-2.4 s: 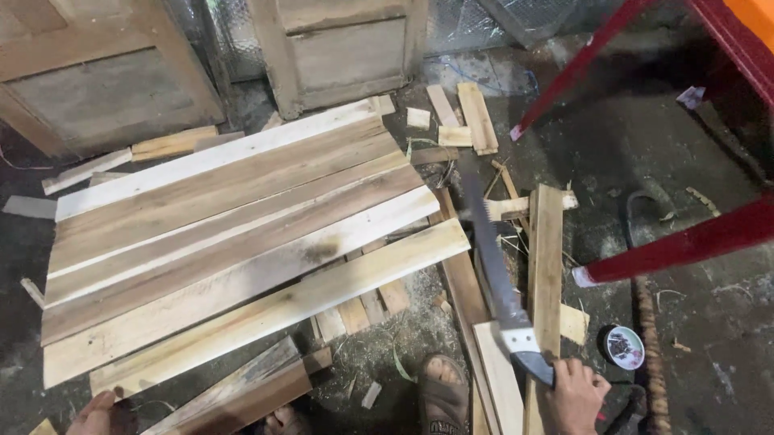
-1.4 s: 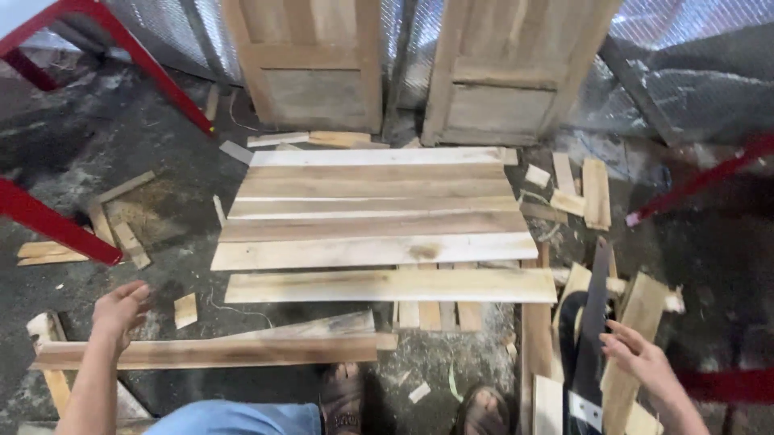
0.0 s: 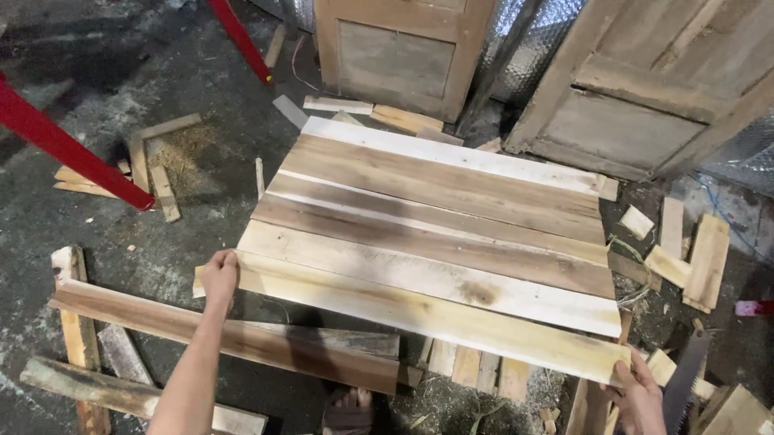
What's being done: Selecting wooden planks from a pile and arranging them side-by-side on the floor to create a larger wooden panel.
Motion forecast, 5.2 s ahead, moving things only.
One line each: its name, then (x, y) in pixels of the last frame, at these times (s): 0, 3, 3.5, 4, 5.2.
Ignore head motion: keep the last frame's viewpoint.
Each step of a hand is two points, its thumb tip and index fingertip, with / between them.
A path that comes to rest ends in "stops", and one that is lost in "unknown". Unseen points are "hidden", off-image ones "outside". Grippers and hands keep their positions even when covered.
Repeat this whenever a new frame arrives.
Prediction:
long pale yellow plank: (429, 317) (405, 304) (405, 328) (389, 325) (474, 346)
wooden panel of joined planks: (435, 217) (435, 217) (435, 217) (430, 219) (477, 71)
right hand: (619, 366)/(628, 352) (616, 341)/(611, 334) (592, 351)/(587, 348) (589, 362)/(584, 359) (596, 360)/(588, 360)

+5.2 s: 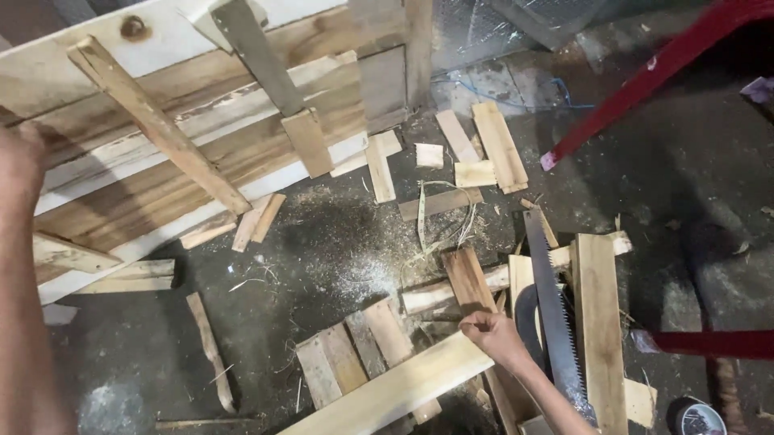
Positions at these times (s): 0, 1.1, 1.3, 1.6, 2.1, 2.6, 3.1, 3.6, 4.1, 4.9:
hand saw with black handle: (559, 338) (559, 338) (559, 338) (559, 338) (559, 338) (559, 338) (559, 338) (559, 338) (558, 366) (489, 410)
long pale yellow plank: (363, 408) outside outside outside outside outside outside outside outside outside
wooden panel of joined planks: (181, 127) (135, 258) stops
left hand: (49, 119)/(47, 134) (397, 352)/(392, 339) (400, 345)/(393, 338) (397, 344)/(390, 344) (401, 349)/(391, 343) (404, 359)/(400, 358) (403, 359)/(400, 361) (408, 362)/(405, 358) (405, 359)/(406, 350) (402, 353)/(401, 348)
right hand: (463, 326)/(459, 329) (419, 347)/(416, 345) (405, 351)/(400, 347) (403, 354)/(398, 349) (406, 354)/(414, 341) (403, 350)/(407, 340) (405, 353)/(408, 346) (580, 389)/(593, 373) outside outside

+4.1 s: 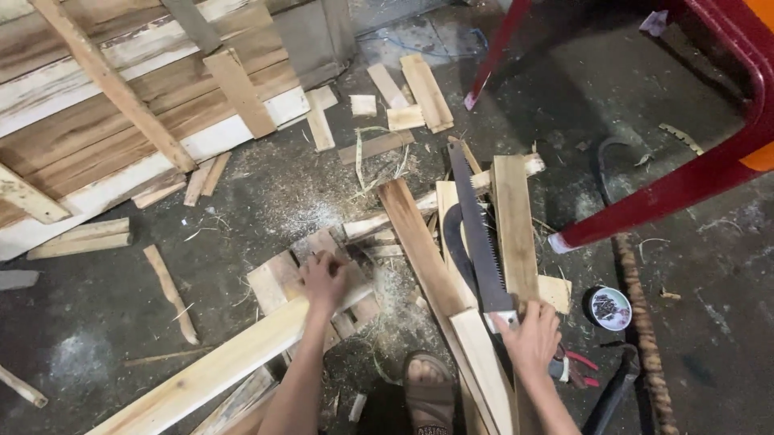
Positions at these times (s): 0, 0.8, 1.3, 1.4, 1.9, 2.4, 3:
hand saw with black handle: (490, 275) (425, 320) (362, 300) (361, 300) (361, 296) (359, 286) (372, 308)
long pale yellow plank: (200, 381) (181, 398) (176, 405) (174, 406) (169, 406) (167, 404) (161, 403)
left hand: (344, 270)/(345, 264) (340, 264)/(339, 261) (337, 269)/(335, 261) (336, 273)/(335, 260) (337, 274)/(329, 254) (337, 273)/(334, 260) (333, 271)/(336, 267)
right hand: (492, 314)/(523, 313) (440, 357)/(445, 343) (390, 355)/(397, 346) (388, 357)/(394, 349) (384, 355)/(385, 354) (389, 357)/(394, 347) (393, 370)/(399, 361)

